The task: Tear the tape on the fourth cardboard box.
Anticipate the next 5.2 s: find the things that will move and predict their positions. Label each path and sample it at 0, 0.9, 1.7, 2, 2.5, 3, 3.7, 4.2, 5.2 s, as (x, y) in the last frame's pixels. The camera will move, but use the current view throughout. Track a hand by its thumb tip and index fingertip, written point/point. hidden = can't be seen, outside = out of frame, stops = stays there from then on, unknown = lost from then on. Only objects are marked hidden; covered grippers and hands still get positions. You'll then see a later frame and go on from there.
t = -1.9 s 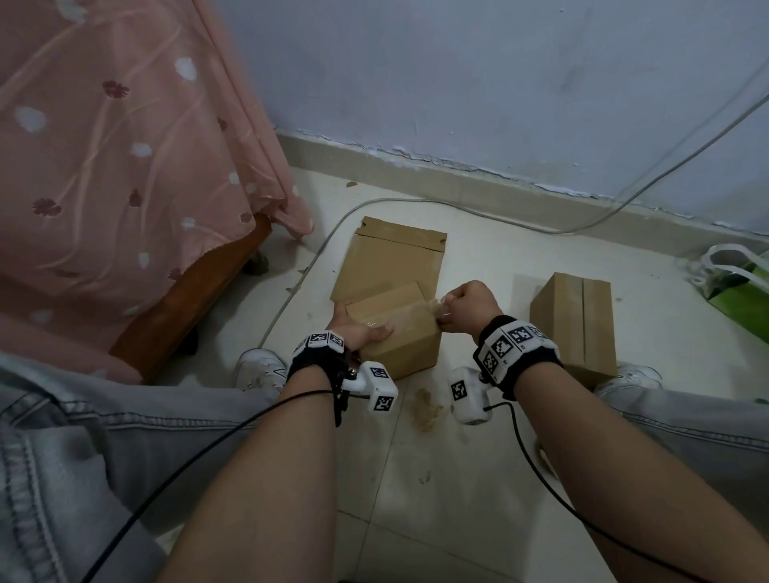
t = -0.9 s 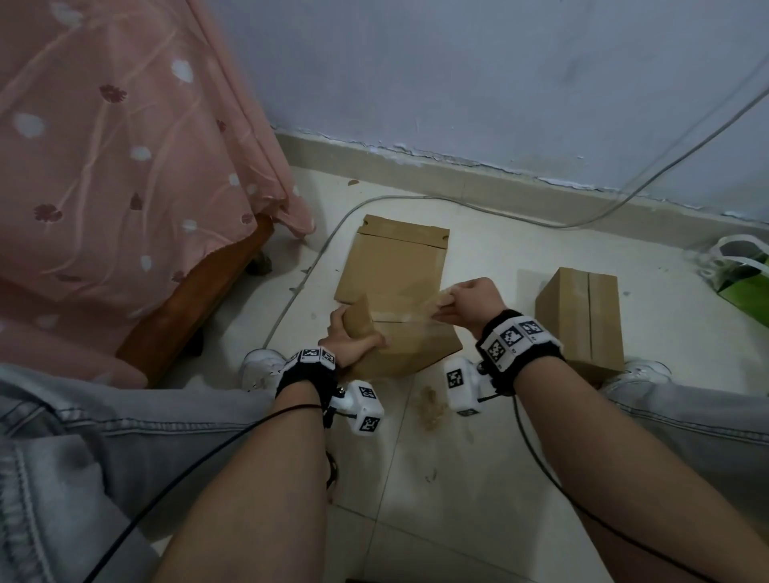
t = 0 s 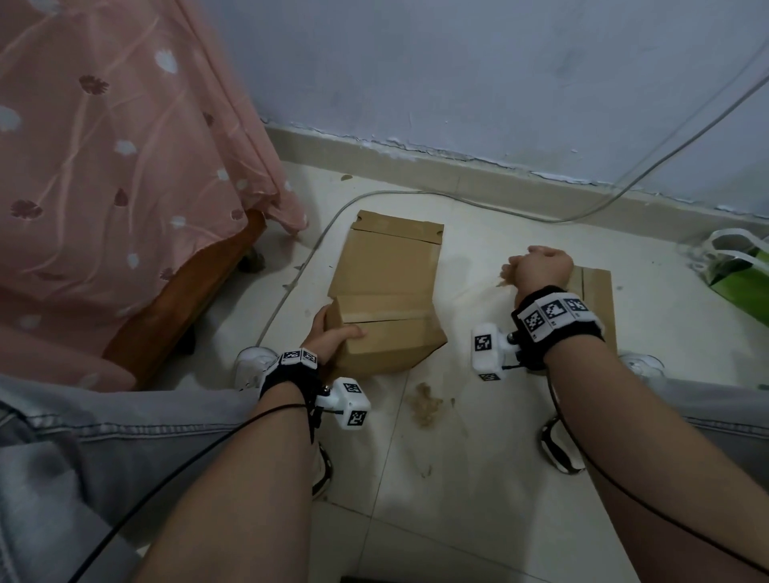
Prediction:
small brown cardboard box: (387, 333) (365, 336) (366, 333) (401, 317) (399, 328) (378, 333) (393, 323) (391, 315) (391, 312)
strip of clear packing tape: (471, 295) (423, 278) (450, 285) (442, 273) (443, 272) (493, 235) (476, 307) (447, 350) (446, 343)
left hand: (368, 332)/(334, 308) (374, 357)/(374, 298) (387, 355)/(361, 299) (389, 346)/(361, 274) (387, 357)/(360, 292) (373, 364)/(333, 303) (379, 350)/(344, 292) (382, 342)/(345, 285) (386, 352)/(344, 293)
right hand: (534, 267)/(523, 255) (424, 258)/(435, 267) (507, 262)/(491, 257) (517, 254)/(504, 244) (513, 254)/(499, 239) (592, 211)/(580, 196) (479, 282)/(474, 292) (452, 371)/(454, 370) (441, 382)/(436, 381)

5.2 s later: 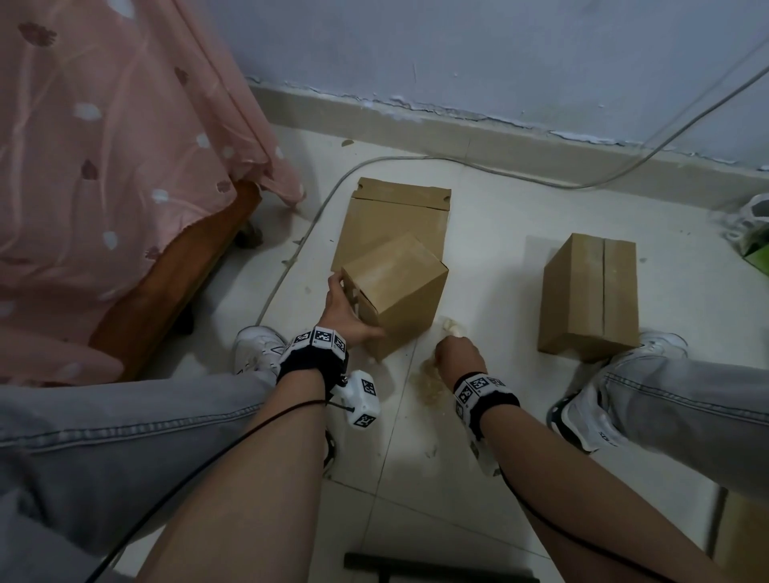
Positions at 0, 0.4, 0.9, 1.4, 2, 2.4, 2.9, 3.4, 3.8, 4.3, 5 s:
small brown cardboard box: (394, 290) (395, 290) (392, 293) (391, 295) (398, 297) (397, 307) (389, 311) stops
strip of clear packing tape: (451, 328) (446, 326) (448, 337) (440, 351) stops
left hand: (388, 332)/(344, 270) (390, 333)/(346, 271) (392, 336)/(344, 281) (388, 339)/(344, 288) (386, 346)/(346, 266) (397, 308)/(351, 271) (377, 293)/(349, 281) stops
right hand: (447, 362)/(442, 360) (432, 358)/(440, 345) (442, 350)/(443, 350) (454, 340)/(439, 336) (413, 274)/(428, 244) (413, 289)/(427, 262) (420, 280)/(413, 263) (409, 299)/(409, 276) (408, 300)/(413, 285) (413, 293)/(419, 272) (435, 282)/(433, 274)

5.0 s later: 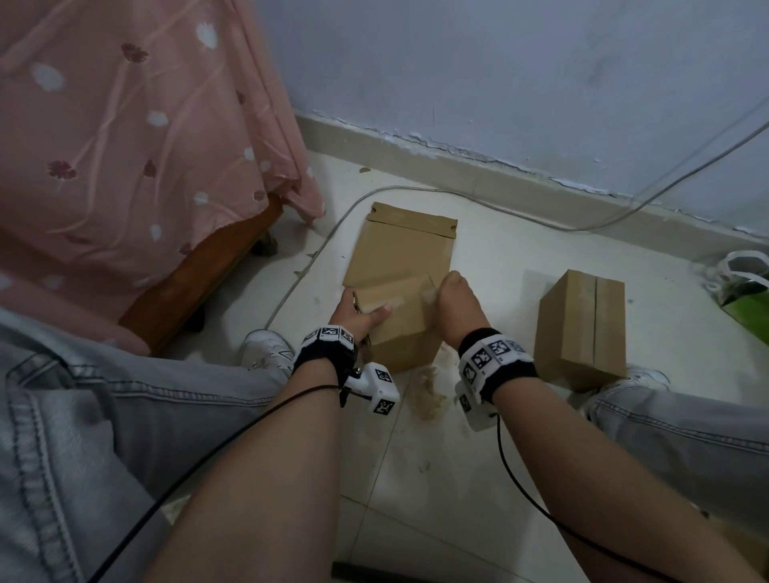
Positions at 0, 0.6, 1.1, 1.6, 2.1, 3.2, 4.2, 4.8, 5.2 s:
small brown cardboard box: (399, 322) (398, 321) (404, 321) (419, 315) (412, 328) (410, 321) (400, 320) (418, 323) (415, 322)
strip of clear packing tape: (429, 295) (425, 295) (448, 299) (431, 283) (426, 296) (423, 295) (473, 302) (472, 257) (475, 266)
left hand: (391, 304)/(365, 290) (391, 305)/(366, 292) (390, 304)/(370, 289) (418, 324)/(405, 247) (392, 335)/(371, 271) (387, 340)/(397, 274) (374, 352)/(366, 291) (415, 344)/(423, 276) (412, 344)/(424, 289)
right hand: (444, 300)/(442, 292) (443, 304)/(436, 300) (452, 311)/(450, 302) (437, 280)/(432, 273) (450, 290)/(450, 288) (455, 295)/(444, 297) (531, 298)/(531, 292) (496, 254)/(488, 252) (510, 256)/(498, 256)

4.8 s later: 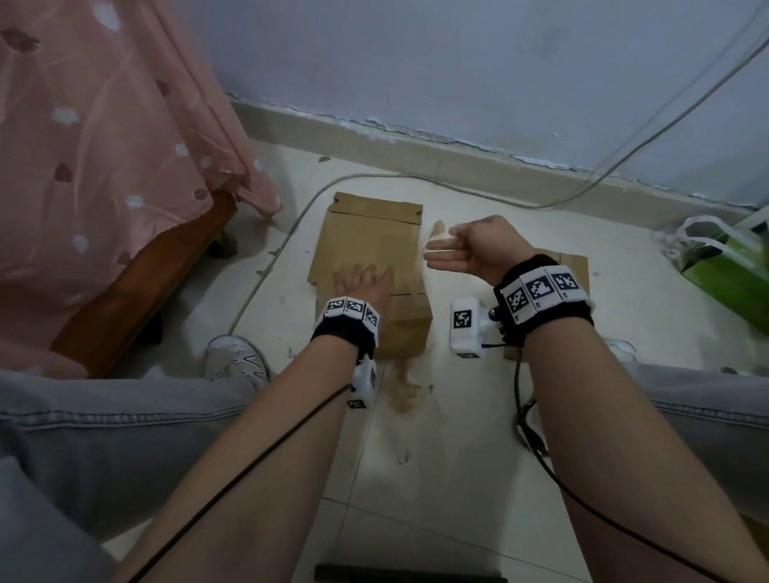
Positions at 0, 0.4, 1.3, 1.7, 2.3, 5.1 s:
small brown cardboard box: (384, 315) (381, 315) (371, 314) (368, 315) (366, 315) (359, 304)
strip of clear packing tape: (430, 244) (435, 253) (425, 267) (423, 270) (431, 271) (441, 270)
left hand: (382, 337)/(386, 266) (380, 337)/(389, 280) (355, 342)/(329, 279) (352, 345)/(320, 282) (351, 344)/(314, 285) (351, 333)/(322, 266)
right hand: (454, 239)/(446, 238) (468, 240)/(457, 241) (488, 246)/(476, 249) (483, 259)/(480, 255) (502, 263)/(509, 259) (520, 258)/(524, 259)

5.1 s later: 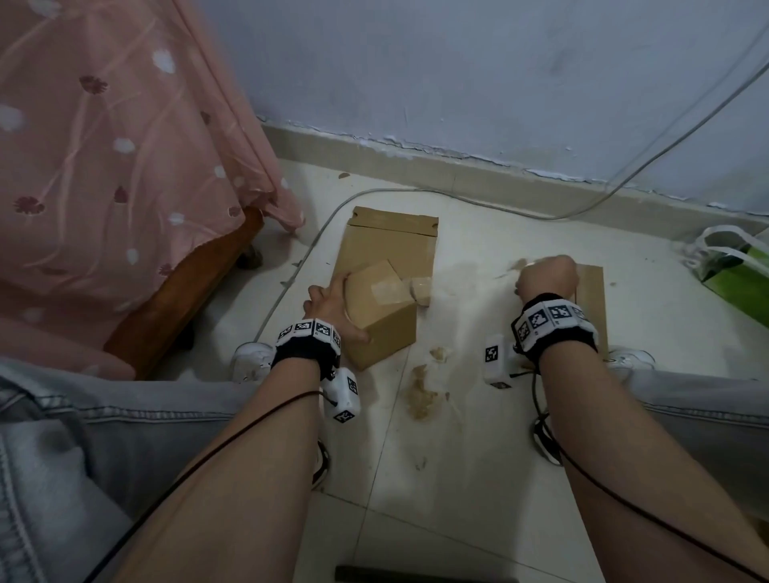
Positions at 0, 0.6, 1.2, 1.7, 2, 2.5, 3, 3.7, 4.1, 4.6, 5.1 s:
small brown cardboard box: (379, 313) (381, 313) (378, 322) (363, 322) (371, 313) (357, 312) (363, 313) (362, 314) (357, 313) (374, 330) (387, 338)
strip of clear packing tape: (457, 280) (455, 274) (466, 285) (484, 278) (455, 265) (464, 273) (428, 284) (438, 305) (464, 283) (462, 293) (430, 300)
left hand: (371, 340)/(344, 277) (384, 336)/(358, 276) (374, 344)/(359, 281) (357, 344)/(341, 283) (366, 334)/(343, 268) (354, 338)/(332, 270) (365, 343)/(346, 272) (362, 343)/(340, 272) (353, 337)/(328, 274) (362, 367)/(314, 304) (359, 358)/(345, 308)
right hand: (534, 269)/(538, 270) (501, 264)/(501, 242) (559, 277)/(543, 260) (608, 261)/(602, 252) (543, 269)/(538, 260) (584, 266)/(584, 263) (462, 267)/(466, 252) (496, 282)/(488, 277) (576, 281)/(580, 275) (531, 284)/(520, 281) (487, 264)/(484, 260)

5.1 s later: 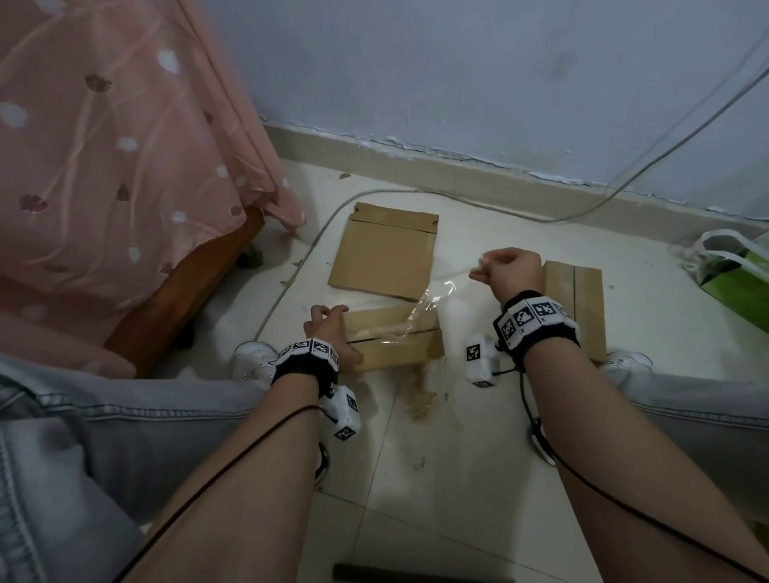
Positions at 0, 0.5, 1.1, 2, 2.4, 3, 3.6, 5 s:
small brown cardboard box: (387, 338) (382, 323) (377, 321) (388, 320) (384, 321) (382, 328) (373, 329) (390, 318)
strip of clear packing tape: (430, 301) (464, 285) (496, 263) (414, 296) (412, 293) (447, 283) (480, 284) (403, 236)
left hand: (359, 357)/(345, 308) (358, 346)/(326, 293) (355, 345)/(318, 299) (373, 365)/(346, 295) (374, 367)/(346, 295) (364, 372)/(342, 300) (352, 374)/(333, 316) (421, 331)/(385, 262)
right hand: (487, 265)/(484, 262) (549, 263)/(539, 256) (605, 244)/(602, 235) (418, 297)/(410, 281) (418, 302)/(418, 299) (483, 278)/(469, 270) (524, 279)/(533, 267) (428, 215)/(424, 213)

